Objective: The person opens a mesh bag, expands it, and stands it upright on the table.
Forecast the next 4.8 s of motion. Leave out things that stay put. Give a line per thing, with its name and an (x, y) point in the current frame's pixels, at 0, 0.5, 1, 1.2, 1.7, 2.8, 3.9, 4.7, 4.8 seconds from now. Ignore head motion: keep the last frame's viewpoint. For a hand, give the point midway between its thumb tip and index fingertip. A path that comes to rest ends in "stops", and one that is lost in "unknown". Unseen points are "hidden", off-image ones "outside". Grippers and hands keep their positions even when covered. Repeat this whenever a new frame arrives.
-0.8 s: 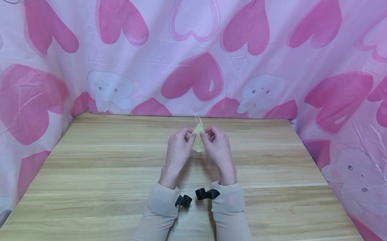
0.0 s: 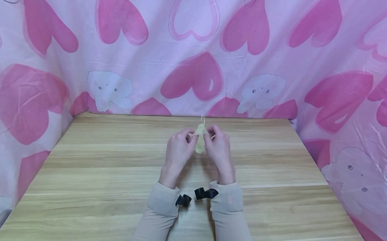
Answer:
yellow mesh drawstring bag: (200, 138) (203, 131) (197, 128) (201, 130) (201, 126) (195, 129) (191, 127) (194, 135) (194, 136)
left hand: (198, 134) (195, 133) (186, 129) (190, 127) (191, 131) (183, 130) (177, 119) (188, 135) (189, 135)

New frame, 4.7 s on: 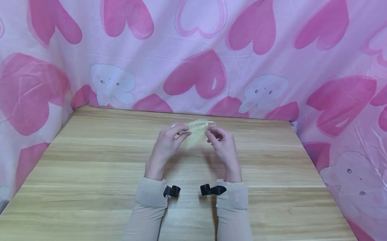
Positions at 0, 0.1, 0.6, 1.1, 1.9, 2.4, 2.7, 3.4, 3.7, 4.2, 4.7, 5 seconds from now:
yellow mesh drawstring bag: (196, 133) (197, 134) (197, 137) (197, 138) (195, 147) (198, 142) (198, 143) (197, 138) (197, 141) (196, 140) stops
left hand: (190, 132) (191, 133) (193, 137) (194, 137) (197, 139) (197, 143) (197, 150) (192, 138) (189, 137) (192, 133) (181, 128) (180, 128)
right hand: (208, 130) (211, 128) (208, 128) (205, 133) (203, 144) (202, 139) (204, 140) (202, 138) (209, 133) (204, 143) stops

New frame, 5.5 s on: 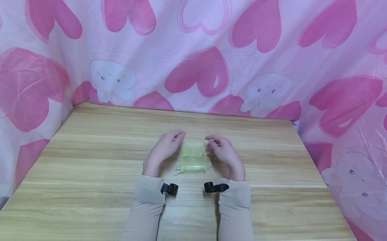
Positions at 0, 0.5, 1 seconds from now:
yellow mesh drawstring bag: (193, 157) (196, 159) (197, 146)
left hand: (184, 134) (188, 148) (194, 136)

